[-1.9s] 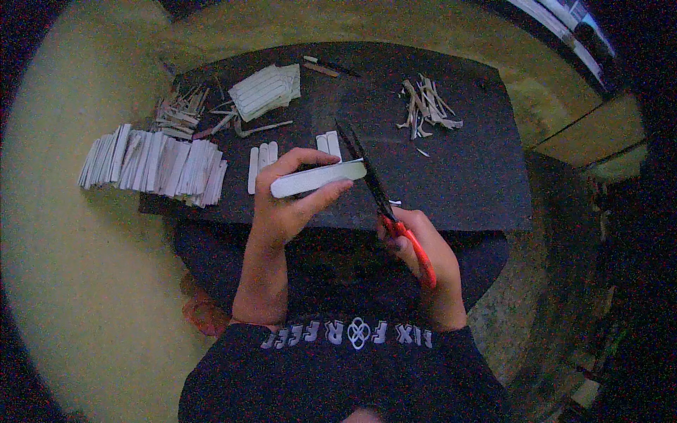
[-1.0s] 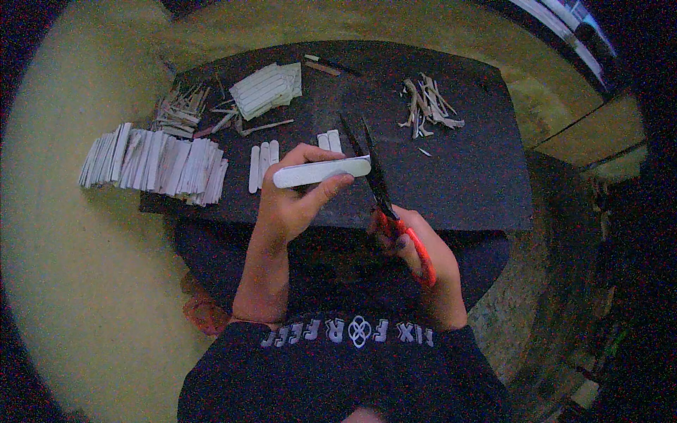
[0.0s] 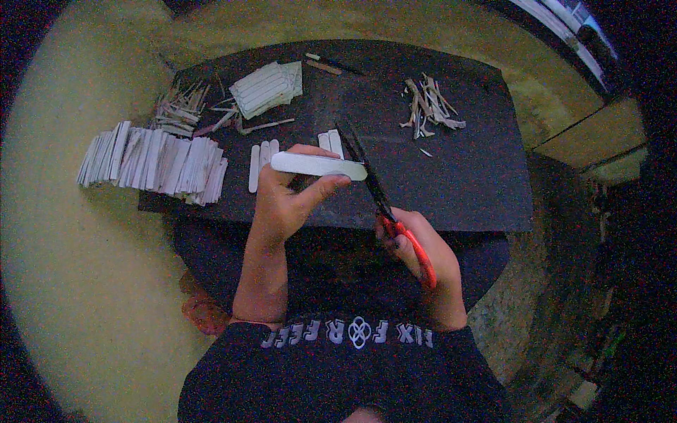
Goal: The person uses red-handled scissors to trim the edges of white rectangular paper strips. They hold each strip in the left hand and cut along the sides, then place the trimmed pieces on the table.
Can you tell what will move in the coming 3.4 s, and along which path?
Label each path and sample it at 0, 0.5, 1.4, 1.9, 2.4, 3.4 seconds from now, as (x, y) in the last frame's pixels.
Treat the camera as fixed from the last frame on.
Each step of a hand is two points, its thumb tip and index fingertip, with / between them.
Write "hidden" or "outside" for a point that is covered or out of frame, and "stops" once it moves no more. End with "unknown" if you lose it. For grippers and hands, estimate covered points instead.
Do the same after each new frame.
white paper strip with rounded ends: (319, 166) (319, 154) (321, 146) (326, 159) (321, 151) (328, 139)
left hand: (344, 181)/(335, 156) (339, 172)/(333, 159) (338, 155)/(341, 153) (350, 167)/(350, 160) (339, 162)/(342, 160) (337, 156)/(333, 167)
right hand: (392, 242)/(378, 230) (384, 245)/(374, 223) (377, 249)/(369, 214) (374, 249)/(376, 205) (374, 250)/(370, 217) (373, 254)/(381, 241)

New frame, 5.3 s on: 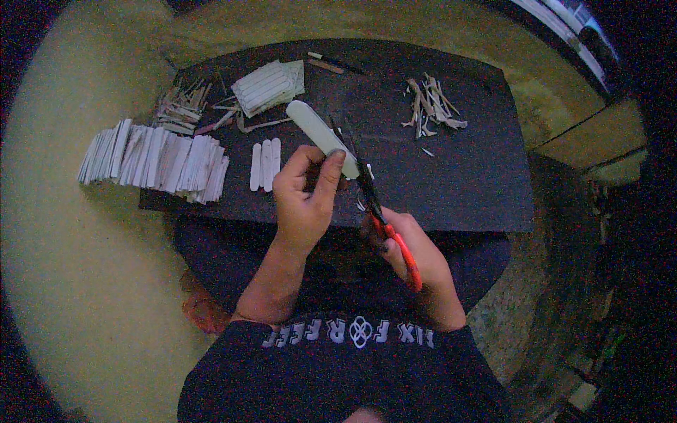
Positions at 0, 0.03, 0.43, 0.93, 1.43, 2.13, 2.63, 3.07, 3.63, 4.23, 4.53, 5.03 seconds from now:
white paper strip with rounded ends: (324, 137) (324, 138) (326, 135) (326, 135) (328, 135) (335, 141) (334, 138) (333, 136) (330, 134) (345, 160) (351, 167) (346, 168)
left hand: (342, 155)/(340, 161) (342, 156)/(340, 162) (337, 152)/(334, 162) (336, 150)/(333, 164) (338, 153)/(311, 129) (343, 158)/(319, 136) (340, 157)/(309, 123) (338, 155)/(310, 122) (327, 147)/(297, 118) (335, 151)/(307, 121) (342, 159)/(314, 127) (338, 159)/(309, 127)

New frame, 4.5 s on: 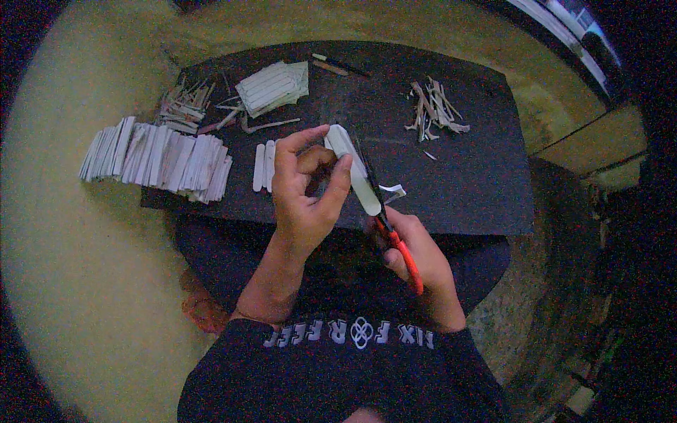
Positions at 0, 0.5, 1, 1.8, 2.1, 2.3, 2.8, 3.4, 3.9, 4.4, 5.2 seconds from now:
white paper strip with rounded ends: (355, 169) (351, 170) (349, 169) (346, 168) (362, 183) (367, 187) (365, 188) (362, 185) (372, 199) stops
left hand: (346, 161)/(319, 129) (342, 161)/(314, 128) (340, 158)/(312, 128) (337, 159)/(311, 129) (354, 172)/(330, 139) (359, 178)/(336, 144) (358, 177)/(336, 145) (355, 176)/(332, 145) (367, 189)/(349, 153) stops
right hand: (372, 261)/(378, 228) (367, 257)/(377, 237) (364, 256)/(383, 242) (363, 254)/(387, 242) (365, 255)/(378, 233) (367, 255)/(377, 229) (368, 256)/(374, 233) (366, 254)/(372, 234) (369, 256)/(373, 220) stops

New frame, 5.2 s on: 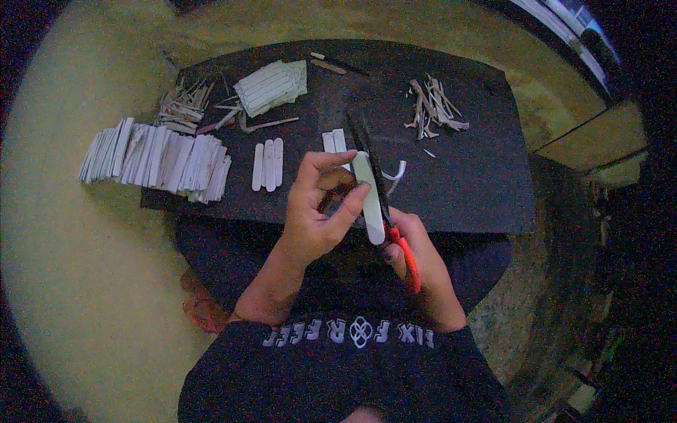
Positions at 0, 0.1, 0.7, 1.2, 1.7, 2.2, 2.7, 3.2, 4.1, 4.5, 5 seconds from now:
red-handled scissors: (388, 220) (390, 220) (390, 220) (390, 217) (413, 195) (411, 174) (408, 166) (416, 156) (452, 158) (456, 166) (446, 163)
white paper strip with rounded ends: (369, 198) (373, 202) (370, 201) (361, 198) (353, 184) (331, 172) (266, 166) stops
white rectangular paper strip: (329, 143) (329, 143) (329, 143) (329, 143) (329, 143) (329, 143) (329, 143) (329, 143) (329, 143) (329, 143) (324, 126)
long thin paper offcut: hidden hidden hidden hidden (329, 199) (329, 199) (329, 199) (320, 198) (423, 129) stops
left hand: (364, 190)/(348, 154) (368, 192)/(352, 157) (363, 193)/(351, 158) (356, 186)/(350, 153) (349, 174)/(342, 142) (327, 163)/(321, 140) (263, 158)/(259, 147) (323, 208)/(322, 198) (395, 120)/(391, 112) (326, 167)/(307, 152) (335, 162)/(324, 147)
right hand: (372, 255)/(371, 221) (373, 254)/(373, 218) (373, 258)/(376, 221) (373, 256)/(383, 228) (403, 218)/(399, 212) (407, 191)/(420, 178) (410, 182)/(421, 168) (412, 173)/(425, 160) (440, 162)/(440, 163) (439, 172)/(442, 171) (425, 178)/(436, 171)

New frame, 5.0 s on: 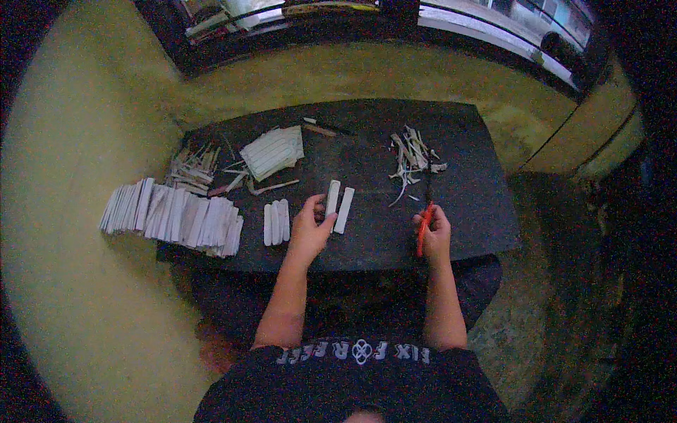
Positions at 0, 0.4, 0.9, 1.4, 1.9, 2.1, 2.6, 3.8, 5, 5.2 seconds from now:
red-handled scissors: (428, 203) (403, 233) (341, 250) (376, 256) (376, 261) (376, 264) (374, 266) (376, 268) stops
white rectangular paper strip: (332, 201) (267, 212) (289, 228) (356, 239) (357, 247) (356, 252) (356, 255) (351, 259) (345, 266) (350, 267)
left hand: (334, 215)/(323, 202) (285, 210)/(279, 202) (303, 220)/(296, 212) (351, 238)/(340, 220) (357, 247)/(340, 221) (357, 251)/(340, 224) (358, 250)/(339, 227) (351, 252)/(337, 231) (347, 254)/(341, 233) (355, 259)/(348, 237)
right hand: (411, 218)/(420, 211) (393, 246)/(391, 233) (331, 274)/(337, 240) (367, 280)/(368, 250) (362, 284)/(369, 245) (362, 289)/(366, 246) (359, 291)/(360, 251) (362, 294)/(361, 261) (365, 297)/(363, 260) (364, 298)/(366, 254)

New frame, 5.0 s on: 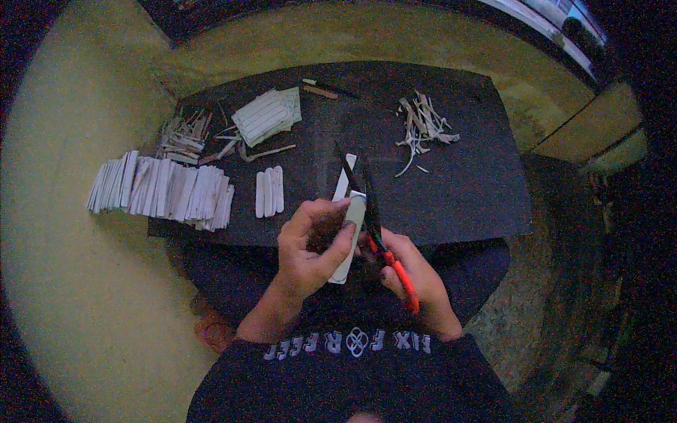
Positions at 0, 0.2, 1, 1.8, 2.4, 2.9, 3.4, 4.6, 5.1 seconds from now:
white rectangular paper strip: (348, 238) (354, 239) (337, 237) (335, 224) (323, 236) (317, 236) (308, 224) (300, 199) (308, 206)
left hand: (349, 227)/(342, 201) (358, 232)/(351, 206) (341, 228)/(341, 204) (354, 215)/(339, 191) (346, 224)/(334, 208) (342, 231)/(330, 212) (334, 224)/(326, 202) (320, 209)/(319, 194) (335, 203)/(338, 205)
right hand: (368, 278)/(366, 236) (367, 278)/(369, 229) (368, 278)/(365, 235) (369, 261)/(366, 236) (374, 274)/(364, 245) (369, 275)/(355, 248) (373, 276)/(362, 247) (371, 273)/(372, 255) (359, 271)/(360, 235)

